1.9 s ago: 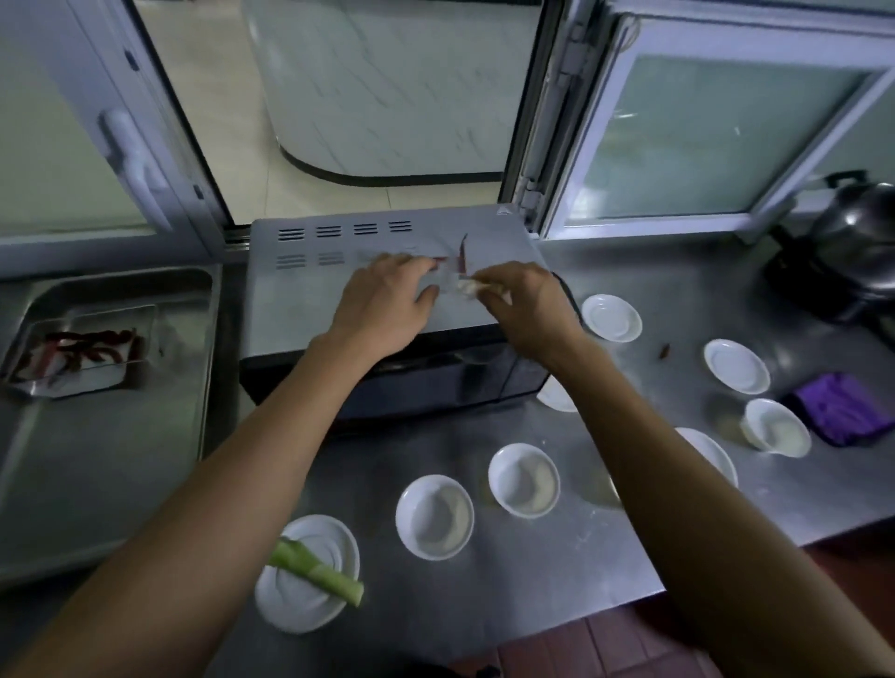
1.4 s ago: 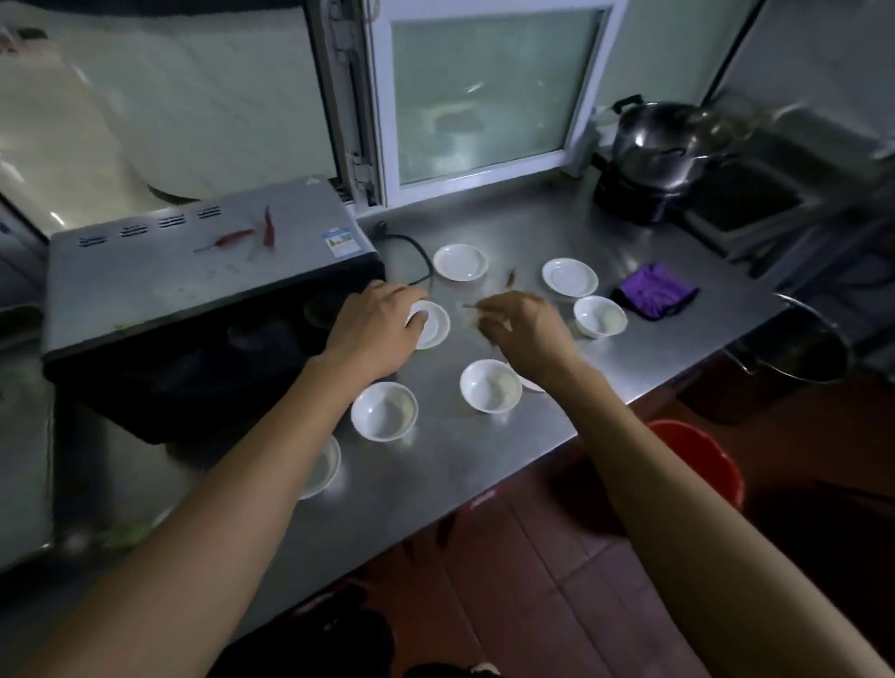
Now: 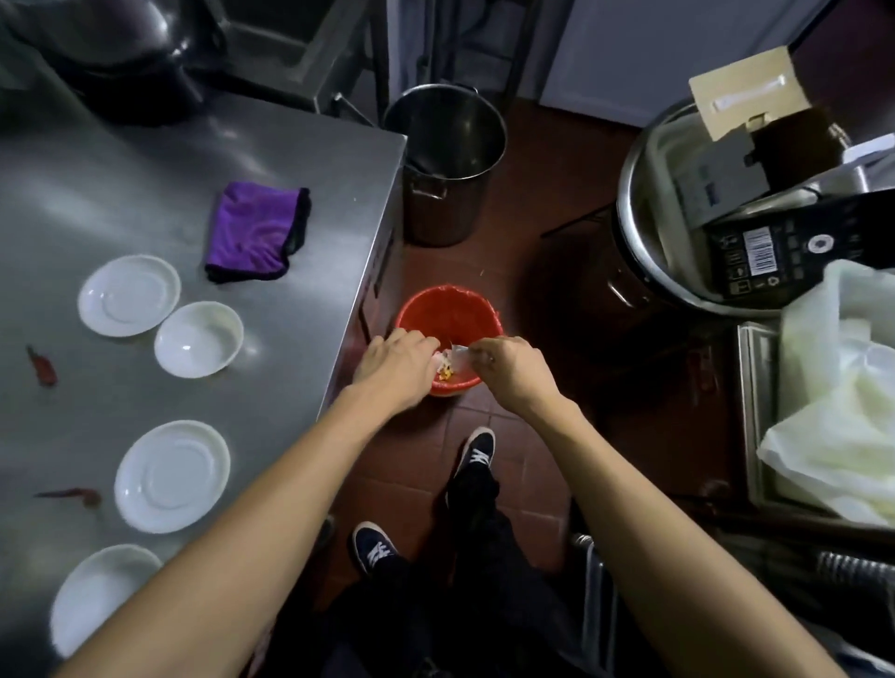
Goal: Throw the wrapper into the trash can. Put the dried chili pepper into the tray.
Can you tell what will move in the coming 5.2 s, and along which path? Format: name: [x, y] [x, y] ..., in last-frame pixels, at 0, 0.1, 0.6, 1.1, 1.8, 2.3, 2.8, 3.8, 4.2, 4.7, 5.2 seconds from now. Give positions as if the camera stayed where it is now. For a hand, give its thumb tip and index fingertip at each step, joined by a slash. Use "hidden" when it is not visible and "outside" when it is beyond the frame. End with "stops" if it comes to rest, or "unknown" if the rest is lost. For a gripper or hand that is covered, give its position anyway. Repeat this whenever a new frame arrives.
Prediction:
small clear plastic wrapper: [460, 359] [471, 347] [487, 352] [471, 369] [448, 368] [450, 354] [450, 354] [450, 354] hidden hidden hidden
left hand: [437, 356]/[434, 340] [451, 341]/[447, 328] [471, 326]/[464, 321] [443, 346]/[440, 347] [443, 349]/[443, 349] [445, 340]/[444, 339] [459, 277]/[455, 273] [213, 343]/[200, 321] outside outside outside
right hand: [478, 356]/[471, 356] [494, 338]/[485, 341] [506, 334]/[499, 331] [479, 352]/[476, 348] [454, 357]/[454, 353] [460, 347]/[458, 339] [471, 280]/[468, 266] [282, 291]/[260, 263] [47, 550]/[1, 514] outside outside

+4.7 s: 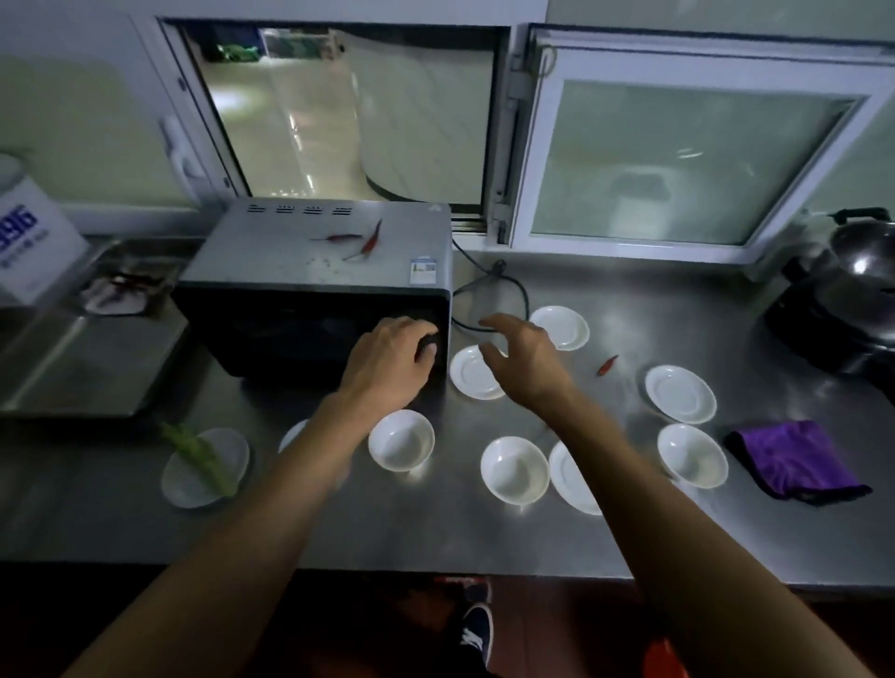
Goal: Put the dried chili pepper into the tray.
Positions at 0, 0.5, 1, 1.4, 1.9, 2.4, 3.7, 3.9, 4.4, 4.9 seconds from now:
dried red chili pepper: [343, 238] [343, 238] [343, 238] [349, 236] [336, 234] [288, 256] outside [23, 319] [66, 289] [100, 265]
curved dried red chili pepper: [371, 240] [371, 240] [371, 240] [373, 230] [361, 233] [313, 251] [45, 322] [70, 313] [96, 293] [127, 273]
left hand: [431, 344]/[433, 328] [340, 276]/[342, 273] [329, 236]/[336, 231] [339, 231]/[348, 227] [325, 226]/[330, 231] [275, 252]/[279, 258] outside [3, 313]/[14, 321] [51, 286]/[61, 291] [90, 262]/[97, 267]
right hand: [486, 348]/[483, 323] [397, 278]/[388, 265] [367, 246]/[369, 243] [366, 233]/[373, 234] [368, 234]/[370, 235] [320, 255]/[322, 251] [56, 326]/[55, 321] [78, 314]/[77, 309] [101, 293]/[101, 291] [128, 272]/[127, 272]

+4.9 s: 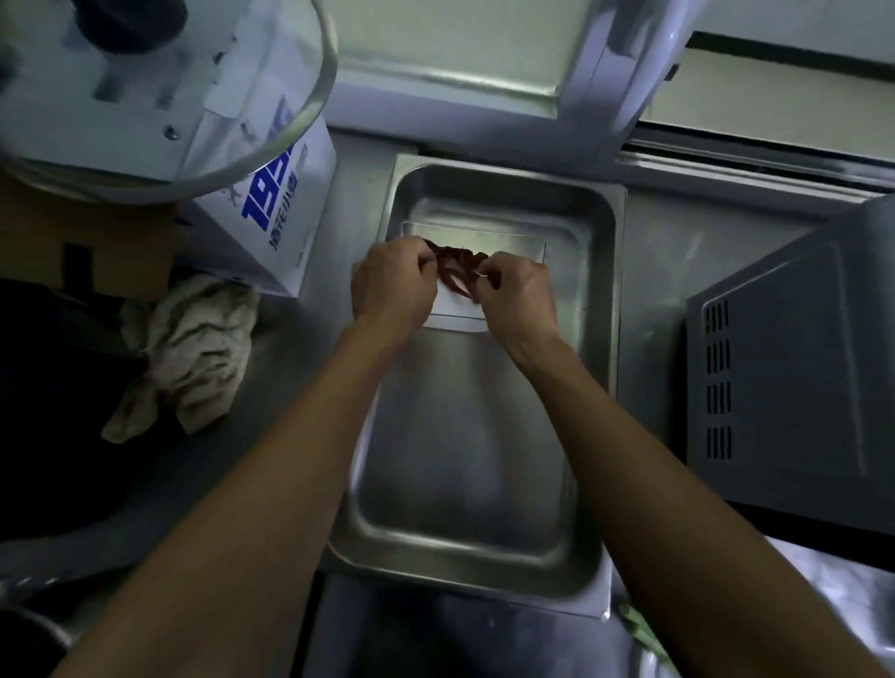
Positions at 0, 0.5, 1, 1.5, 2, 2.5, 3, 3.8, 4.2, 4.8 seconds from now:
left hand: [427, 253]/[429, 257] [436, 258]/[435, 267] [445, 309]/[439, 297] [522, 397]/[517, 362] [800, 667]/[787, 578] outside outside outside outside outside
right hand: [492, 280]/[479, 272] [475, 276]/[468, 279] [504, 308]/[503, 291] [588, 423]/[592, 387] outside outside outside outside outside outside

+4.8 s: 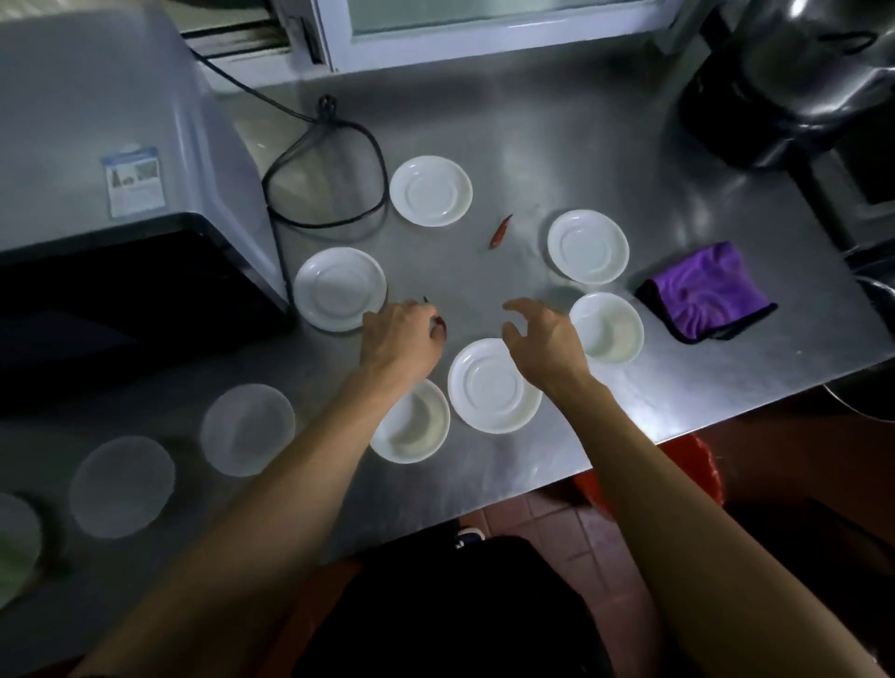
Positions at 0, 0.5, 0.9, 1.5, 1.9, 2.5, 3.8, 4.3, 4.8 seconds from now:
dark dried chili pepper: [436, 320] [441, 308] [445, 299] [450, 286] [444, 290] [427, 261] outside outside outside
short dried red chili pepper: [499, 232] [499, 232] [499, 231] [483, 239] [475, 248] [463, 231] outside outside outside
left hand: [431, 325]/[435, 325] [448, 304]/[450, 303] [453, 295]/[453, 288] [451, 280]/[446, 279] [436, 284]/[434, 286] [429, 258]/[424, 258] outside outside outside
right hand: [508, 323]/[507, 305] [501, 275]/[495, 263] [505, 238]/[497, 231] [489, 228]/[490, 236] [499, 245]/[487, 240] [486, 229]/[475, 224] outside outside outside

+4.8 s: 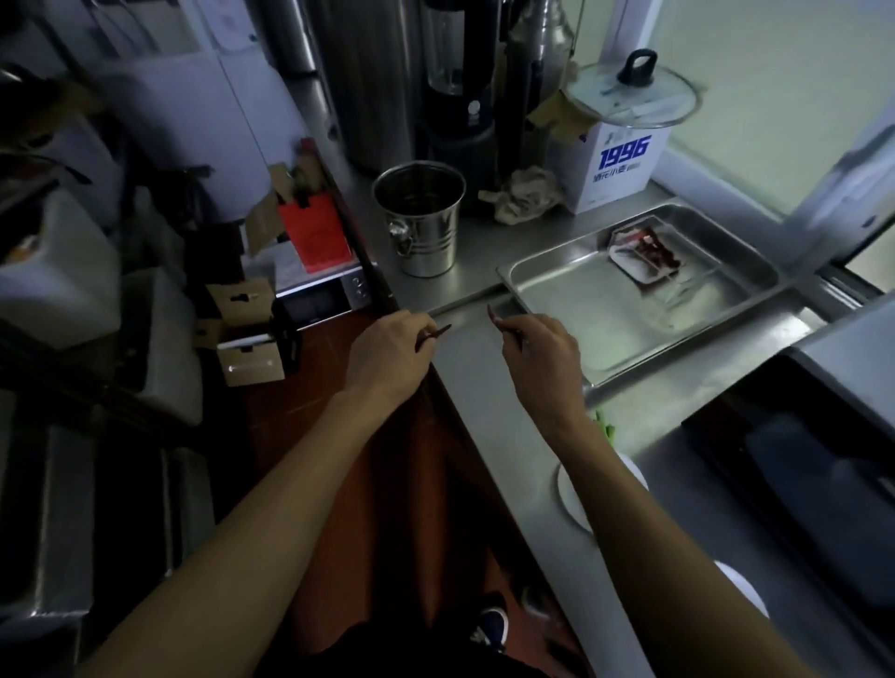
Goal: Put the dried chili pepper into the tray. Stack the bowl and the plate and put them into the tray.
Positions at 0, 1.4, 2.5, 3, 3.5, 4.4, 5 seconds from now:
dark dried chili pepper: [432, 333] [587, 244] [663, 234] hidden hidden hidden hidden
short dried red chili pepper: [498, 322] [628, 272] [671, 254] hidden hidden hidden hidden
left hand: [433, 337]/[434, 329] [585, 245]/[586, 247] [662, 233]/[666, 233] [656, 230]/[655, 232] [647, 240]/[651, 241] [634, 443]/[659, 445] outside
right hand: [510, 332]/[503, 321] [630, 282]/[631, 276] [672, 254]/[669, 254] [677, 250]/[678, 249] [667, 258]/[679, 255] [627, 493]/[653, 496] outside

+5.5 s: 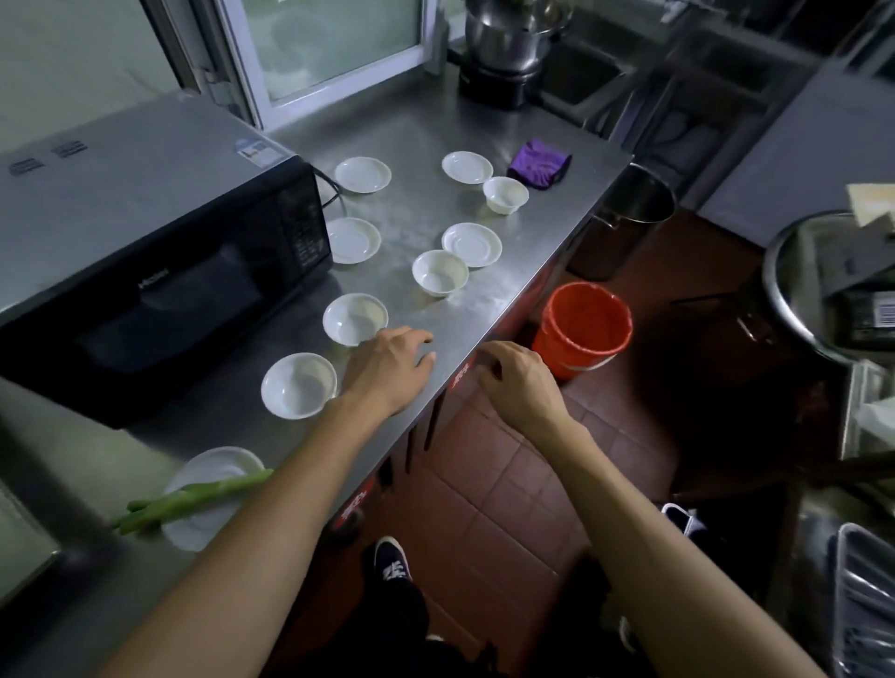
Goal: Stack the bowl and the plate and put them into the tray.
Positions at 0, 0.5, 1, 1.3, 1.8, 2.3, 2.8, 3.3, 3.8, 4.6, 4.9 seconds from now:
small white bowl: [441, 273] [441, 273] [441, 273] [441, 273] [441, 268] [452, 213] [471, 200] [455, 216] [400, 310] [253, 624] outside
small white bowl: [505, 194] [505, 194] [505, 194] [505, 194] [505, 194] [505, 194] [502, 194] [478, 194] [415, 254] [251, 476] [119, 533]
left hand: [431, 350]/[427, 335] [492, 272]/[488, 262] [504, 248]/[491, 232] [478, 265]/[456, 239] [470, 282]/[439, 248] [480, 227]/[446, 193] [497, 209]/[466, 182] [485, 219]/[445, 197] [433, 301]/[379, 283] [301, 557]/[205, 601] [172, 626]/outside
right hand: [487, 373]/[478, 351] [535, 296]/[530, 280] [551, 243]/[543, 232] [517, 235]/[508, 223] [486, 226]/[477, 221] [501, 194]/[488, 184] [502, 211]/[487, 179] [484, 213]/[463, 182] [431, 282]/[393, 247] [291, 512]/[204, 489] [166, 570]/[63, 551]

